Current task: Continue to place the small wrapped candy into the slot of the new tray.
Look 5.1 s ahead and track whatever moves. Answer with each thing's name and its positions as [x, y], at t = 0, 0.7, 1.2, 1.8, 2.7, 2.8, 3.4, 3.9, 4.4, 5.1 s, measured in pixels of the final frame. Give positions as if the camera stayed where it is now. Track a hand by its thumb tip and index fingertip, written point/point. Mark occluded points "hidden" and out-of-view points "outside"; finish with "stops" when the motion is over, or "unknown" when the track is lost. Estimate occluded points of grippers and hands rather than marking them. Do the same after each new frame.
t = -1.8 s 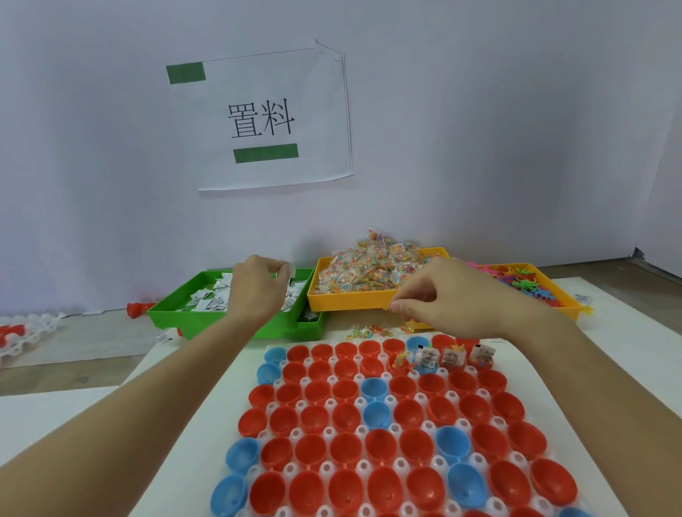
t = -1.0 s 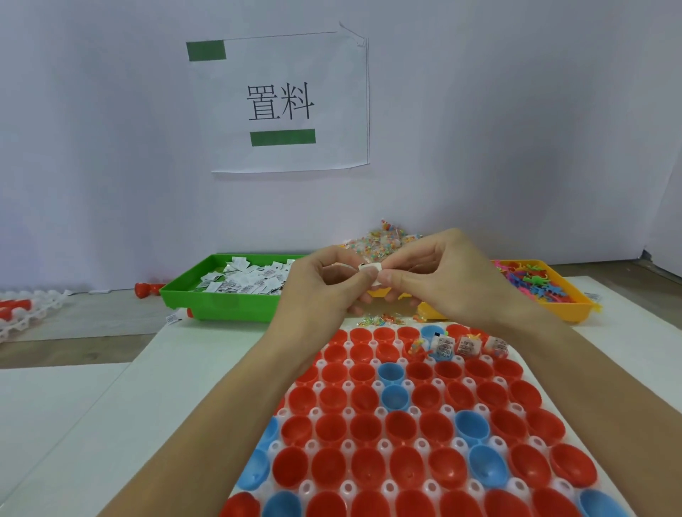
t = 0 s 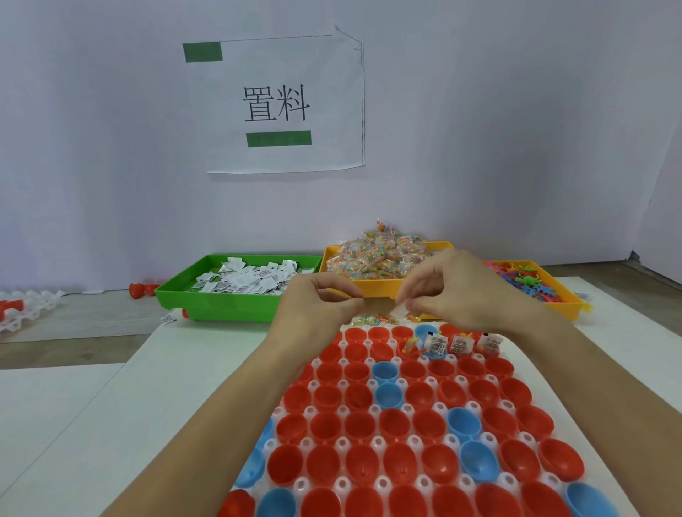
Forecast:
small white sachet: [400, 312] [410, 339] [407, 340] stops
small red plastic toy: hidden hidden hidden hidden hidden hidden [466, 260] [370, 291] [371, 290] [381, 328]
left hand: [362, 304]/[365, 298] [356, 297]/[363, 293] [349, 290]/[362, 289] [343, 287]/[355, 285] [320, 277]/[336, 276] [318, 277]/[335, 275] [340, 284]/[357, 280] [366, 284]/[373, 287] [370, 297]/[366, 284] [368, 346]/[383, 342]
right hand: [405, 306]/[394, 304] [413, 322]/[397, 331] [421, 313]/[389, 333] [424, 301]/[397, 314] [485, 293]/[483, 313] [486, 292]/[482, 299] [473, 248]/[467, 243] [375, 284]/[368, 271] [375, 279]/[367, 278] [383, 323]/[378, 322]

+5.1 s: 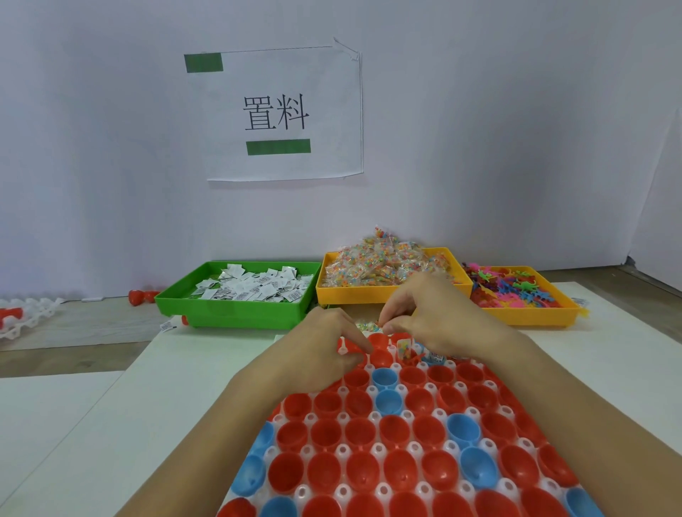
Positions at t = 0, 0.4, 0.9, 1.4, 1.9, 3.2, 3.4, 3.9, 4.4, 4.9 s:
small red plastic toy: [380, 335] [376, 347] [381, 356] stops
clear-wrapped colorful candy: hidden hidden hidden hidden [416, 273] [379, 300] [379, 303] [377, 304] [375, 314] [375, 308]
left hand: [368, 353]/[382, 348] [366, 352]/[382, 351] [367, 351]/[380, 346] [362, 352]/[387, 341] [355, 320]/[377, 314] [376, 292]/[373, 296] [377, 294]/[371, 296] [369, 304]/[366, 302] [369, 308]/[372, 312] [375, 307]/[370, 305]
right hand: [382, 329]/[377, 328] [381, 339]/[367, 343] [385, 313]/[376, 318] [433, 294]/[427, 274] [432, 279]/[425, 298] [375, 286]/[370, 286] [373, 288]/[370, 284] [380, 293]/[375, 295] [379, 307]/[371, 302] [378, 297]/[371, 297]

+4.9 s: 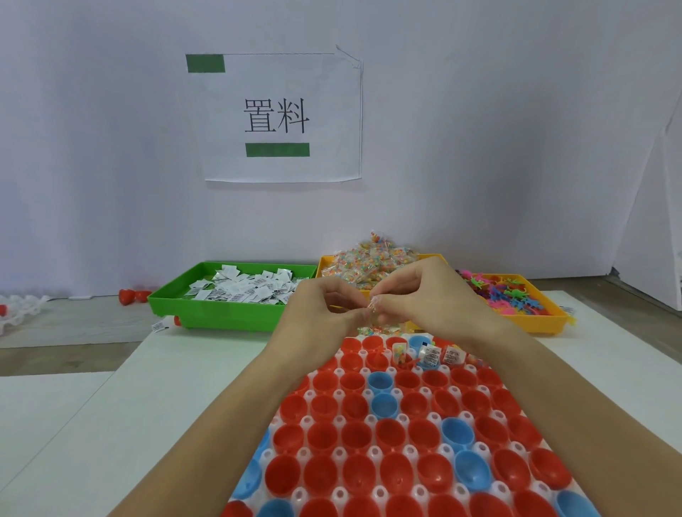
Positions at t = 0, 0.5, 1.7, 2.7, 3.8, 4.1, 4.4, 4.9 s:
clear-wrapped colorful candy: [374, 312] [369, 313] [385, 353] [378, 355] stops
left hand: [373, 311]/[368, 309] [373, 315]/[364, 309] [341, 290]/[348, 285] [338, 311]/[359, 316] [256, 280]/[258, 276] [267, 292]/[261, 301] [261, 259]/[267, 267] [344, 275]/[350, 280]
right hand: [376, 301]/[370, 301] [371, 301]/[365, 304] [376, 340]/[366, 344] [379, 340]/[364, 345] [411, 286]/[403, 290] [419, 277]/[409, 281] [419, 275]/[409, 278] [380, 281]/[373, 279]

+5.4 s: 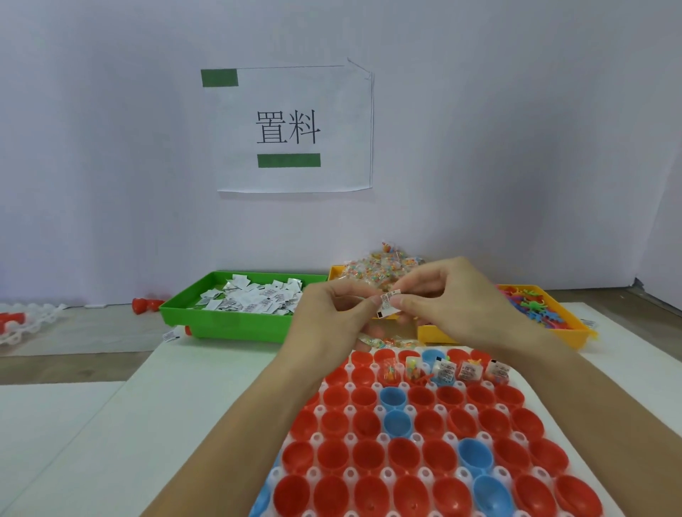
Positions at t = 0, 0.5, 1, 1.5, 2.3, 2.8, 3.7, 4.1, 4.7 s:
small white printed sachet: [388, 304] [395, 365] [394, 375] stops
left hand: [378, 298]/[384, 300] [361, 306]/[373, 316] [365, 324]/[379, 331] [366, 326]/[380, 331] [367, 338]/[377, 340] [382, 352]/[390, 354] [370, 329]/[386, 317] [354, 320]/[371, 313] [361, 322]/[376, 315]
right hand: [388, 296]/[388, 295] [396, 355]/[388, 356] [389, 367]/[385, 371] [390, 367]/[379, 366] [383, 368]/[386, 368] [398, 328]/[402, 340] [496, 317]/[486, 331] [507, 318]/[492, 309] [519, 306]/[510, 291]

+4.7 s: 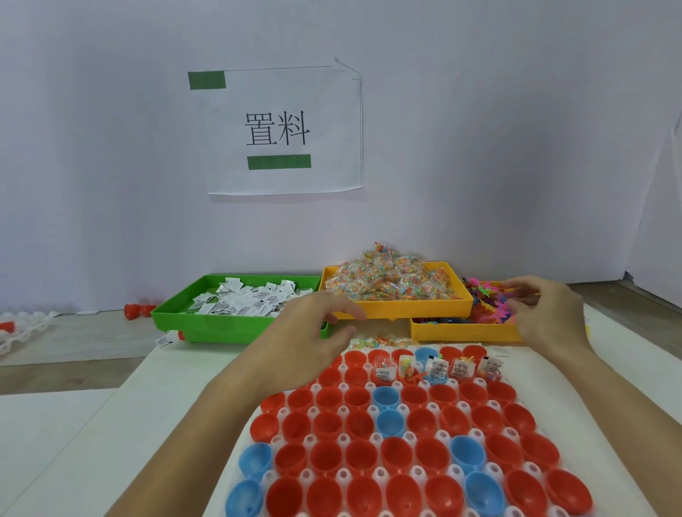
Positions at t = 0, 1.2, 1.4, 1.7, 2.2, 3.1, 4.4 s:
pink hand-shaped toy: hidden [446, 284] [414, 302] [360, 333] [255, 329] [264, 316] [413, 291]
second pink hand-shaped toy: hidden [522, 359] [522, 359] [522, 359] [522, 359] hidden [430, 283]
left hand: [352, 323]/[368, 315] [364, 321]/[376, 308] [375, 326]/[376, 318] [357, 317]/[362, 328] [252, 318]/[259, 335] [262, 307]/[266, 311] [421, 314]/[413, 298]
right hand: [511, 302]/[501, 287] [447, 276]/[447, 263] [367, 325]/[360, 312] [376, 314]/[366, 301] [503, 318]/[496, 319] [525, 365]/[520, 359] [403, 294]/[412, 289]

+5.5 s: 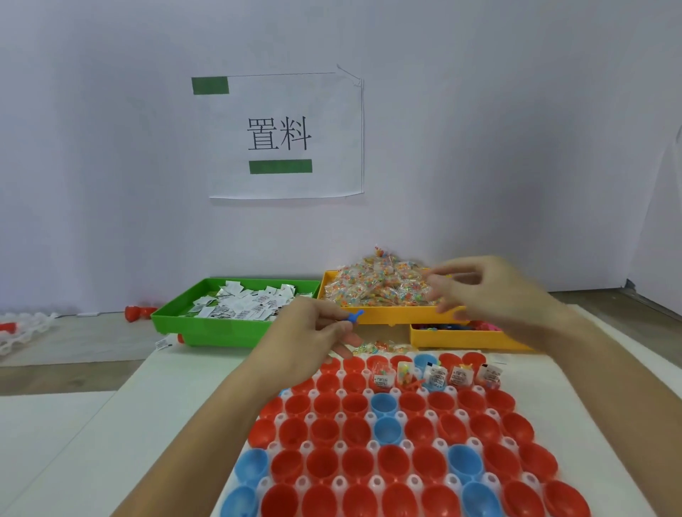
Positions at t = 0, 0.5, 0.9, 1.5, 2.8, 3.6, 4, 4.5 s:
small blue plastic toy: [355, 317] [361, 326] [344, 335] [355, 376] stops
second clear-wrapped colorful candy: hidden hidden hidden hidden [411, 288] [369, 333] [363, 343] [353, 350]
left hand: [345, 324]/[358, 326] [369, 331]/[367, 329] [346, 335]/[342, 338] [361, 366]/[358, 363] [295, 299]/[312, 303] [360, 334]/[358, 331] [350, 349]/[353, 354] [346, 347]/[346, 350]
right hand: [429, 278]/[421, 277] [370, 322]/[357, 324] [394, 297]/[376, 297] [412, 293]/[396, 292] [417, 282]/[412, 289] [375, 328]/[367, 326] [367, 336]/[360, 334] [362, 342]/[353, 340]

